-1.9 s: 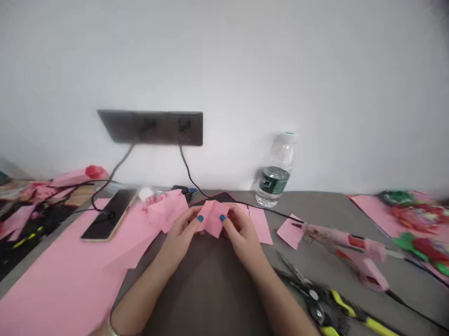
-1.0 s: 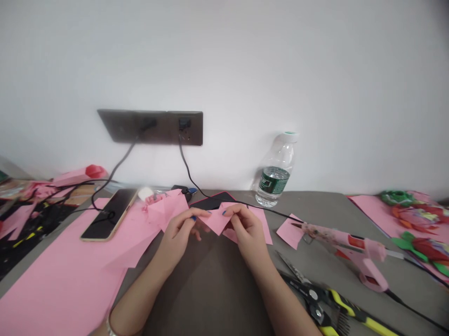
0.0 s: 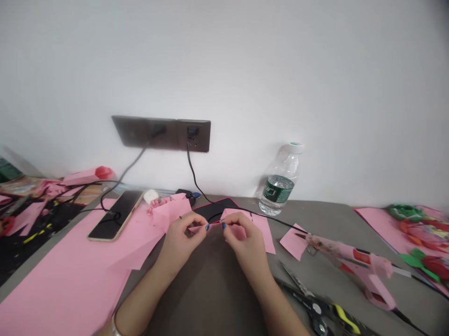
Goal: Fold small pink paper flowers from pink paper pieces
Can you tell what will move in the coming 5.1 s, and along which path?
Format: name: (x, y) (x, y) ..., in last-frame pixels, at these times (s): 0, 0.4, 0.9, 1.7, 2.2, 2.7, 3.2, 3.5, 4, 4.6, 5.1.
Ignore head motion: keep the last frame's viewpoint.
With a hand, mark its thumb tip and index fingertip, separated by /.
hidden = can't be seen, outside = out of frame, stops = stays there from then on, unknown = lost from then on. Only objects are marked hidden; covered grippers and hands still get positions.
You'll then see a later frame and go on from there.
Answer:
small pink origami paper: (215, 224) (214, 230) (217, 228) (217, 222) (210, 220) (216, 227) (217, 227) (216, 231) (215, 230) (217, 234) (242, 225)
left hand: (205, 226)/(207, 231) (206, 223)/(205, 227) (205, 224)/(202, 228) (210, 233)/(217, 218) (206, 217)/(207, 227) (206, 221)/(210, 220) (208, 225)/(205, 217) (211, 226)/(213, 228) (209, 228)/(211, 237) (210, 228)/(213, 232) (206, 236)/(202, 243)
right hand: (226, 226)/(224, 227) (224, 220)/(223, 218) (230, 215)/(231, 223) (223, 220)/(228, 232) (222, 222)/(230, 233) (226, 221)/(223, 219) (229, 222)/(224, 216) (219, 224)/(218, 228) (221, 228)/(219, 234) (224, 220)/(225, 229) (256, 209)/(255, 220)

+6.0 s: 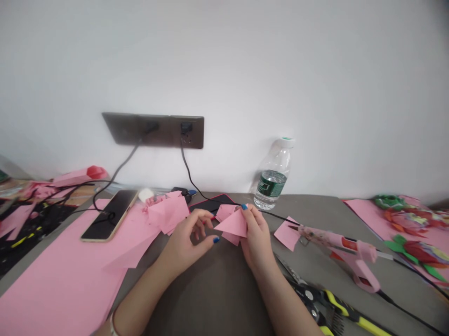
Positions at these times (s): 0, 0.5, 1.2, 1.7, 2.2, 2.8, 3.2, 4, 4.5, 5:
small pink origami paper: (234, 225) (225, 229) (212, 216) (214, 206) (212, 217) (210, 224) (210, 221) (209, 223) (213, 222) (212, 235)
left hand: (214, 235)/(214, 223) (212, 231)/(218, 227) (205, 217)/(204, 217) (199, 216)/(200, 211) (201, 223)/(208, 223) (208, 220)/(210, 221) (209, 219)/(213, 223) (208, 220)/(209, 224) (213, 227)/(207, 241) (207, 228)/(197, 240)
right hand: (241, 205)/(244, 217) (227, 209)/(222, 216) (223, 216)/(224, 208) (226, 212)/(226, 212) (222, 216)/(218, 218) (211, 222)/(214, 224) (211, 222)/(222, 224) (209, 223)/(214, 236) (213, 220)/(214, 227) (212, 224)/(210, 210)

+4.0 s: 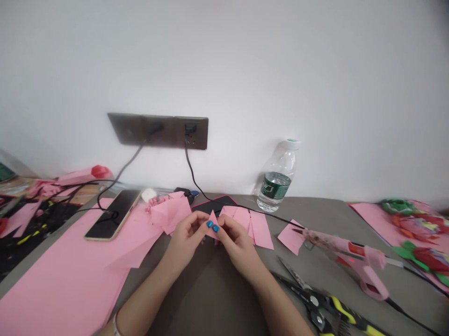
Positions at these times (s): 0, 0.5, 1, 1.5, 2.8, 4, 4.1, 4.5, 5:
small pink origami paper: (213, 225) (216, 224) (216, 236) (218, 239) (214, 230) (205, 224) (203, 223) (208, 226) (211, 225)
left hand: (211, 221)/(212, 225) (216, 228)/(210, 243) (210, 229)/(200, 242) (214, 230)/(203, 245) (214, 223)/(219, 224) (204, 216)/(200, 213) (205, 215)/(194, 214) (210, 219)/(210, 221) (210, 220)/(214, 218)
right hand: (213, 224)/(218, 238) (216, 222)/(217, 229) (216, 225)/(214, 211) (220, 218)/(223, 234) (223, 221)/(218, 214) (215, 230)/(209, 226) (218, 230)/(208, 228) (215, 228)/(208, 231) (217, 227)/(217, 232)

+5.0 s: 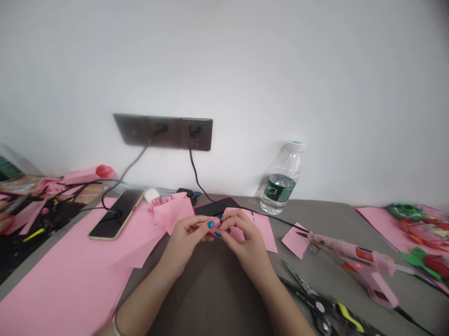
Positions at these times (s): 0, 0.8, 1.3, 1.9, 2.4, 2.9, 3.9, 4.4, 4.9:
left hand: (214, 221)/(218, 219) (222, 229)/(220, 225) (220, 227)/(216, 224) (218, 229)/(215, 235) (222, 230)/(219, 228) (221, 230)/(214, 226) (222, 230)/(221, 226) (225, 229)/(223, 242) (211, 217)/(207, 226)
right hand: (220, 228)/(220, 233) (225, 221)/(228, 227) (225, 221)/(228, 226) (223, 221)/(228, 225) (221, 221)/(223, 228) (220, 224)/(222, 233) (221, 223)/(224, 233) (222, 221)/(227, 233) (218, 227)/(219, 222)

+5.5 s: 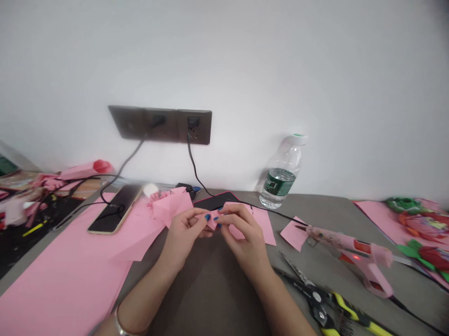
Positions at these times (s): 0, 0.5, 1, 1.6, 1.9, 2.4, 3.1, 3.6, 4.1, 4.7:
left hand: (213, 214)/(213, 216) (211, 215)/(213, 215) (211, 217)/(210, 212) (220, 224)/(219, 224) (221, 224)/(221, 231) (218, 220)/(213, 236) (217, 222)/(214, 239) (213, 217)/(220, 237) (216, 220)/(218, 228) (214, 217)/(219, 214)
right hand: (224, 222)/(214, 225) (223, 222)/(213, 228) (228, 215)/(227, 212) (219, 218)/(221, 224) (223, 214)/(225, 225) (219, 217)/(221, 229) (223, 216)/(224, 225) (224, 214)/(226, 228) (221, 215)/(221, 219) (221, 223)/(217, 229)

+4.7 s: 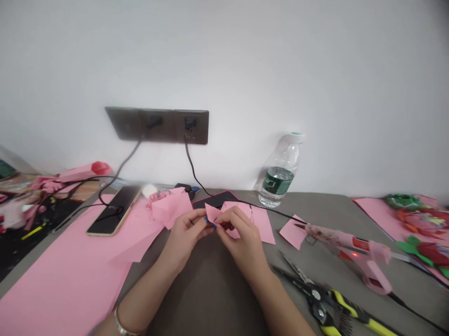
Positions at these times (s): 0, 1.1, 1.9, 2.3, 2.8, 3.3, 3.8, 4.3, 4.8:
small pink origami paper: (212, 214) (210, 220) (213, 219) (211, 223) (210, 225) (214, 219) (214, 213) (211, 213) (209, 215)
left hand: (213, 217)/(217, 214) (211, 214)/(212, 212) (217, 219)/(217, 214) (219, 224)/(216, 208) (215, 228)/(212, 211) (218, 226)/(213, 220) (214, 218)/(212, 223) (210, 213)/(206, 227) (206, 213)/(201, 232)
right hand: (220, 223)/(216, 229) (218, 224)/(214, 228) (220, 217)/(222, 220) (220, 217)/(220, 217) (216, 220)/(218, 222) (220, 216)/(221, 223) (218, 218)/(221, 225) (216, 218)/(219, 228) (213, 220)/(215, 230)

